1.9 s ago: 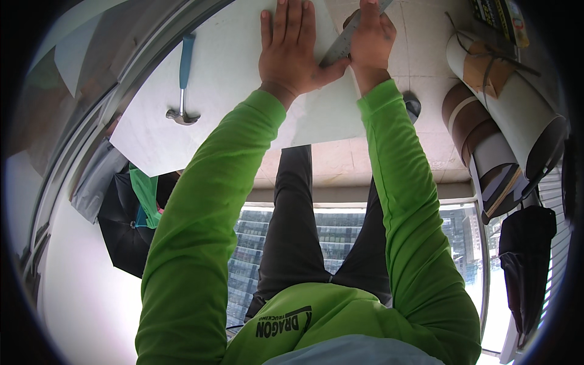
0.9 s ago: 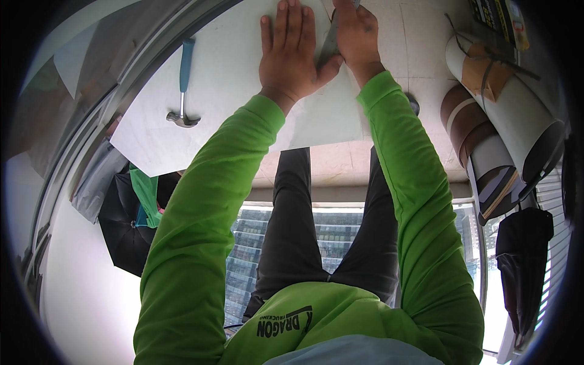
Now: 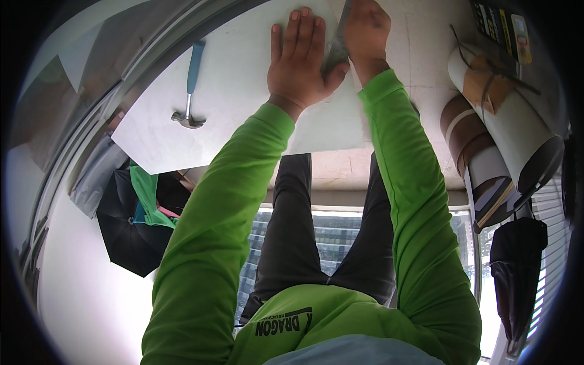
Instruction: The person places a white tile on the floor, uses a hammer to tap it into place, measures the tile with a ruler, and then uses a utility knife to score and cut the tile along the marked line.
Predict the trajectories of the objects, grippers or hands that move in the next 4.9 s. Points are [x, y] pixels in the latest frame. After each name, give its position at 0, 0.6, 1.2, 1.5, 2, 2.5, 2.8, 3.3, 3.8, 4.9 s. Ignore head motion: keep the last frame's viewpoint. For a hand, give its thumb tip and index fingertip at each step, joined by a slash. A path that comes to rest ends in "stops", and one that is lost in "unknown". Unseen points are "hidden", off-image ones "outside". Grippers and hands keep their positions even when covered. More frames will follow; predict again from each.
flat steel ruler: [341, 32] [336, 26] [339, 25] [335, 20] [334, 16] [339, 17] [336, 15] [334, 12] [329, 11] [412, 145]
left hand: [345, 65]/[316, 20] [343, 62]/[320, 22] [343, 59]/[311, 15] [336, 50]/[308, 16] [334, 51]/[311, 17] [335, 52]/[310, 18] [338, 52]/[312, 18] [332, 52]/[312, 18] [326, 50]/[310, 18] [324, 8]/outside
right hand: outside/[348, 10] outside/[333, 13] outside outside outside outside outside outside outside [440, 127]/[426, 129]

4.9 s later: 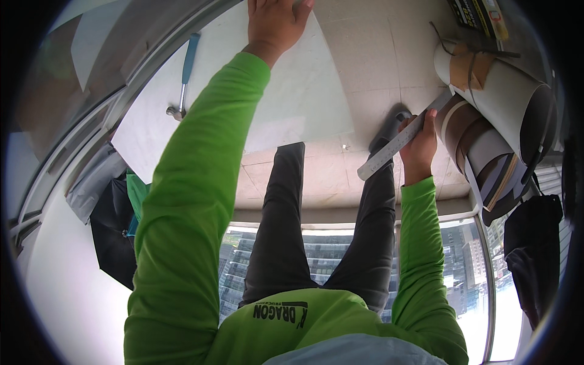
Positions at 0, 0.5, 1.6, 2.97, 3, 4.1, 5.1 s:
flat steel ruler: [406, 134] [397, 54] [368, 18] [346, 45] [346, 44] [343, 41] [361, 51]
left hand: [306, 2]/outside [340, 65]/[343, 33] [307, 36]/[301, 0] [309, 46]/[308, 10] [309, 46]/[308, 10] [308, 41]/[301, 5] [305, 41]/[305, 7]
right hand: [432, 112]/[418, 116] [423, 52]/[404, 56] [369, 23]/[386, 37] [346, 51]/[366, 69] [345, 53]/[365, 71] [342, 45]/[358, 64] [367, 64]/[382, 86]

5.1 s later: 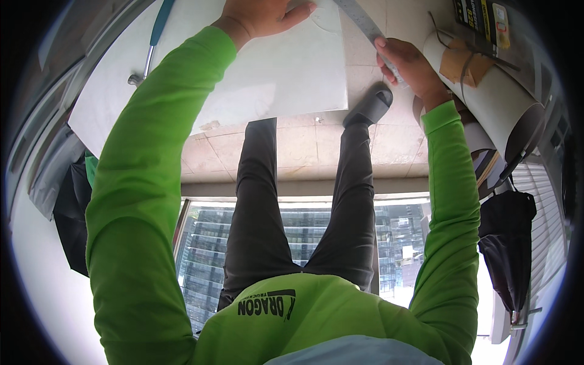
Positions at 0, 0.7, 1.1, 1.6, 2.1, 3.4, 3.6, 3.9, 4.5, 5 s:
flat steel ruler: [369, 27] [370, 27] [358, 40] [342, 52] [361, 63] [354, 81] [354, 81] [348, 85] [349, 93] [343, 91]
left hand: [308, 6]/outside [316, 35]/outside [308, 33]/outside [306, 34]/outside [312, 63]/[319, 21] [312, 87]/[329, 50] [308, 87]/[322, 49] unknown
right hand: [374, 42]/[383, 66] [387, 40]/[404, 62] [370, 57]/[380, 78] [351, 67]/[357, 90] [380, 81]/[388, 100] [371, 101]/[384, 118] [371, 97]/[380, 116] [361, 104]/[367, 120] [363, 111]/[368, 127] [356, 116]/[361, 127]

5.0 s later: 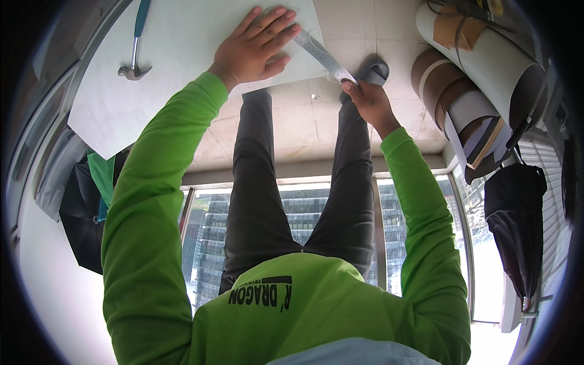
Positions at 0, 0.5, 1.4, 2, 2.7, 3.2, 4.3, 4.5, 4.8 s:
flat steel ruler: [328, 61] [329, 63] [371, 99] [399, 107] [537, 111] [520, 86] [505, 138] stops
long metal file with black handle: [533, 109] [533, 109] [533, 109] [533, 109] [533, 109] [533, 109] [348, 105] [330, 89] [321, 75]
left hand: [286, 56]/[299, 27] [284, 55]/[299, 25] [322, 87]/[337, 63] [328, 73]/[328, 52] [316, 72]/[315, 68] [313, 74]/[311, 66] [282, 11]/outside [273, 3]/outside [275, 5]/outside
right hand: [343, 85]/[351, 97] [340, 84]/[348, 99] [382, 135]/[382, 147] [386, 139]/[377, 149] [514, 105]/[517, 108] [504, 94]/[507, 97] [344, 110]/[318, 111] [326, 92]/[302, 94] [319, 80]/[295, 86]

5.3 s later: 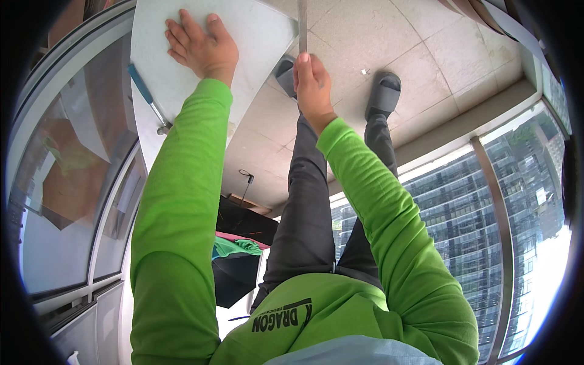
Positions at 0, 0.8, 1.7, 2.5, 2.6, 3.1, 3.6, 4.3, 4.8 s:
long metal file with black handle: [303, 41] [306, 37] [328, 26] [346, 20] [349, 20] [342, 21] [328, 15] [319, 11] [314, 16]
right hand: [305, 52]/[296, 71] [305, 46]/[288, 64] [318, 24]/[312, 44] [363, 34]/[353, 46] [368, 34]/[365, 48] [379, 33]/[388, 47] [346, 10]/[369, 13] [339, 5]/[362, 1] [333, 11]/[359, 4]

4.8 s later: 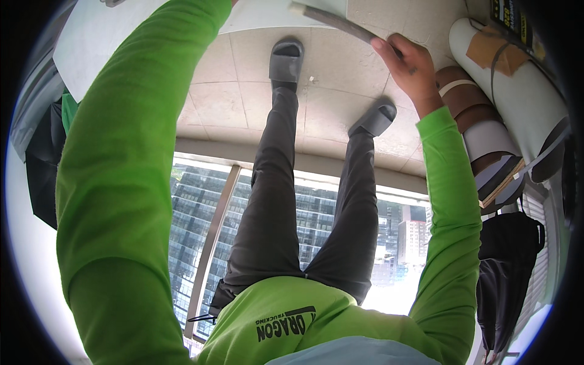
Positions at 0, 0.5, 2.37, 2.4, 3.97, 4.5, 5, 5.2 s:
long metal file with black handle: [360, 33] [357, 6] outside outside hidden hidden hidden hidden
right hand: [370, 42]/[388, 56] [366, 14]/[377, 35] outside outside unknown

